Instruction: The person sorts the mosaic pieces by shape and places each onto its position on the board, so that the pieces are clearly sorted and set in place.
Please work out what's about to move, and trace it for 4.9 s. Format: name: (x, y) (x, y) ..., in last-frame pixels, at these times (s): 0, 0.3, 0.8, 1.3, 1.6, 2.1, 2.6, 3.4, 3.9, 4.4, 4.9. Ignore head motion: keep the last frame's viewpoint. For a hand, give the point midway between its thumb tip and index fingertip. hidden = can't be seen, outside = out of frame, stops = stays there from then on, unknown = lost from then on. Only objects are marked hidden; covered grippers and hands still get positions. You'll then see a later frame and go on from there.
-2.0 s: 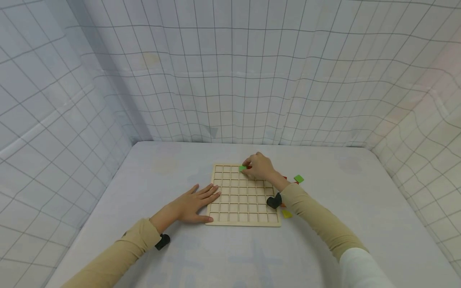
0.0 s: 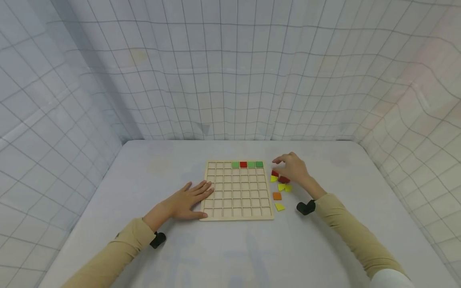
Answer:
bright green square tile: (291, 172) (291, 172) (291, 172) (290, 172) (290, 172) (290, 171) (290, 171) (289, 171) (286, 169) (276, 169) (263, 168)
right hand: (265, 166) (271, 168) (280, 171) (284, 172) (284, 172) (286, 171) (286, 172) (285, 172) (280, 170) (270, 170) (257, 170)

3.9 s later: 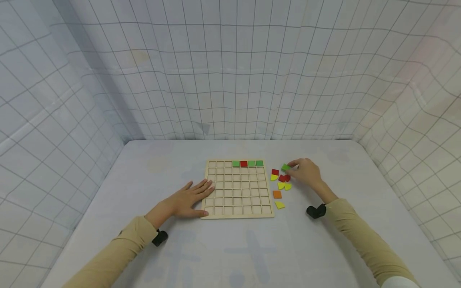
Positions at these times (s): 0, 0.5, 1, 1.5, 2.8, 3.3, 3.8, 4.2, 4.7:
bright green square tile: (286, 168) (276, 168) (263, 167) (254, 166) (232, 164) (228, 163) stops
right hand: (280, 169) (269, 169) (257, 168) (248, 167) (226, 165) (222, 164) (221, 164) (221, 164) (227, 163)

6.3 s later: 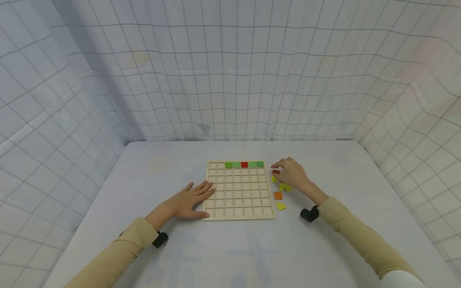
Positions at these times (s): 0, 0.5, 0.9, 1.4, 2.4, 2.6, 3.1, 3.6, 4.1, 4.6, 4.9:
orange square tile: (278, 195) (278, 195) (278, 195) (278, 195) (278, 195) (277, 195) (277, 195) (277, 193) (277, 191) (270, 184) (264, 179)
right hand: (265, 172) (270, 179) (272, 187) (272, 191) (268, 196) (269, 196) (270, 196) (270, 196) (270, 193) (264, 185) (257, 181)

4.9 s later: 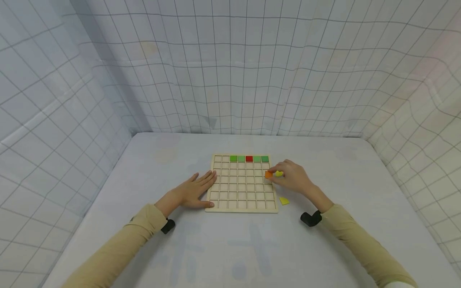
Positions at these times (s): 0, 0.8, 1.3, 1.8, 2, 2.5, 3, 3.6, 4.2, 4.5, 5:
orange square tile: (269, 174) (252, 167) (241, 163) (232, 160) (230, 159) stops
right hand: (261, 176) (246, 168) (234, 164) (225, 160) (223, 159) (220, 158) (219, 158) (219, 158) (226, 157) (233, 156) (247, 156)

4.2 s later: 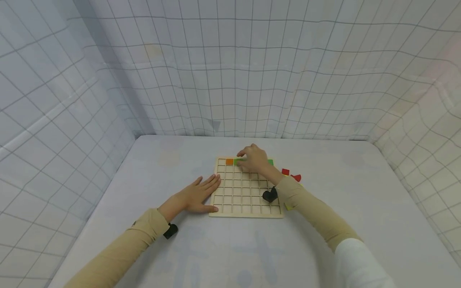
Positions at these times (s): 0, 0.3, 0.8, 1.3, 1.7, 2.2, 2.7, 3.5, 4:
right hand: (230, 160) (237, 160) (251, 159) (266, 160) (275, 163) (281, 170) stops

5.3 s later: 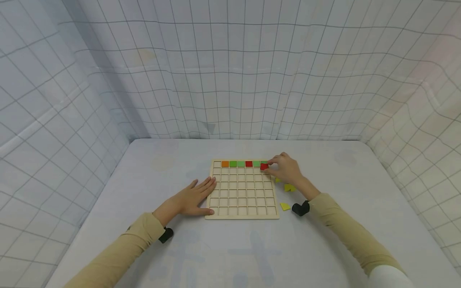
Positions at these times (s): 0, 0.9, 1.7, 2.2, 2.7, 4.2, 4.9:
red square tile: (264, 166) (238, 166) (224, 164) (220, 163) stops
right hand: (258, 168) (233, 167) (218, 165) (214, 164) (212, 163) (213, 163) (227, 162)

